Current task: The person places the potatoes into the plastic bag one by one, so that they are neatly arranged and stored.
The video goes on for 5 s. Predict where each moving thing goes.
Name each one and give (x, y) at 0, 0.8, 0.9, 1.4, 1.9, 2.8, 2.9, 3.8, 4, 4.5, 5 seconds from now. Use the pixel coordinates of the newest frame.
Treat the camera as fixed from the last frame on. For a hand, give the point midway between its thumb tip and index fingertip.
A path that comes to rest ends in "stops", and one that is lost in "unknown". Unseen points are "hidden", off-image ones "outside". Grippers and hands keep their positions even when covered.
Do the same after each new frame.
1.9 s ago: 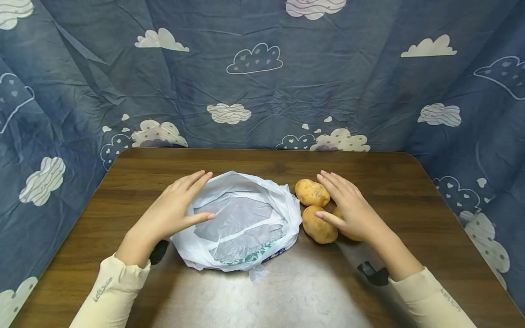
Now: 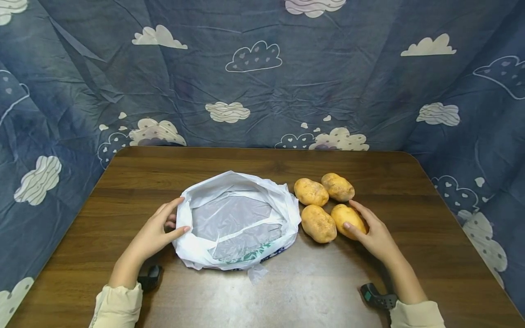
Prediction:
yellow potato: (348, 221) (350, 221) (351, 220) (355, 217) (350, 210) (316, 196) (312, 195) (262, 197) (253, 198) (234, 204) (220, 207)
right hand: (353, 212) (354, 214) (355, 213) (360, 210) (357, 205) (324, 191) (318, 191) (267, 192) (257, 193) (238, 200) (225, 203)

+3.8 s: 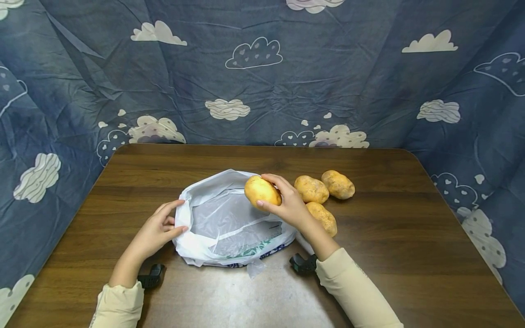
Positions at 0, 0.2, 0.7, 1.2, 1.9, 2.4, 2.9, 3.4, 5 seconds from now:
yellow potato: (262, 194) (253, 195) (234, 201) (221, 204) (211, 205) stops
right hand: (268, 189) (257, 191) (238, 198) (225, 200) (214, 201) (216, 199) (222, 195) (230, 191) (286, 196)

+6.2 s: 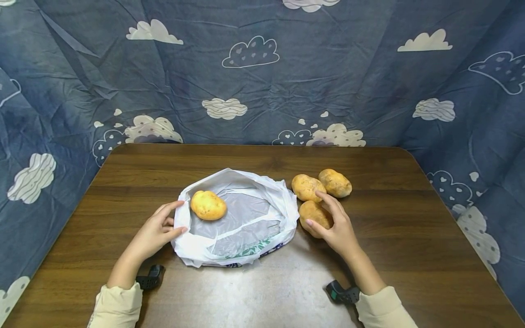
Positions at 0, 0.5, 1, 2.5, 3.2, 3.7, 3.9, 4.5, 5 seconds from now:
brownish potato: (316, 219) (316, 218) (316, 219) (320, 215) (317, 211) (305, 205) (299, 203) (278, 199) (262, 197)
right hand: (318, 207) (324, 212) (322, 214) (326, 210) (324, 207) (312, 201) (306, 200) (284, 196) (267, 193)

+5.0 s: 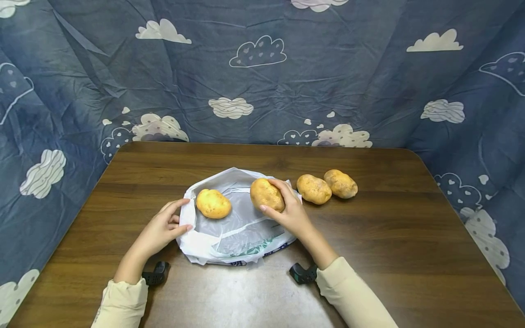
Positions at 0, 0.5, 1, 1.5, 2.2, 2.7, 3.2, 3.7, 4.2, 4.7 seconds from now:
brownish potato: (267, 197) (255, 194) (248, 193) (244, 193) stops
right hand: (272, 193) (260, 190) (254, 188) (249, 188) (246, 188) (249, 188) (260, 186) (280, 180) (305, 175) (327, 172)

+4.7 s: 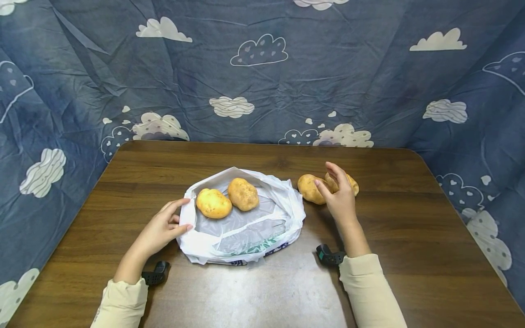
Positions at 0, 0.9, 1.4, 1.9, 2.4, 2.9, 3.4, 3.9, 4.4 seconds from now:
yellow-brown mottled potato: (342, 183) (342, 183) (342, 183) (342, 184) (344, 181) (344, 178) (337, 176) (321, 174) (301, 178)
right hand: (328, 172) (352, 177) (353, 180) (351, 182) (354, 181) (354, 178) (347, 176) (333, 175) (313, 180)

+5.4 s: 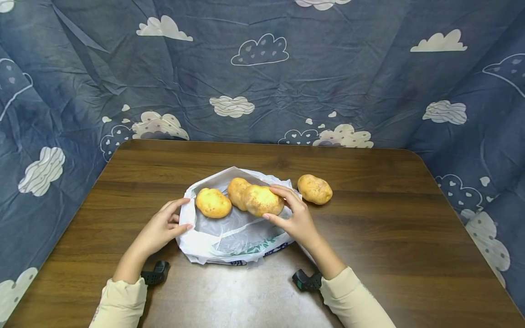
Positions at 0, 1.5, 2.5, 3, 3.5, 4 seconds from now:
yellow-brown mottled potato: (263, 200) (226, 229) (225, 232) stops
right hand: (275, 203) (238, 226) (235, 227) (238, 224) (247, 211) (272, 192)

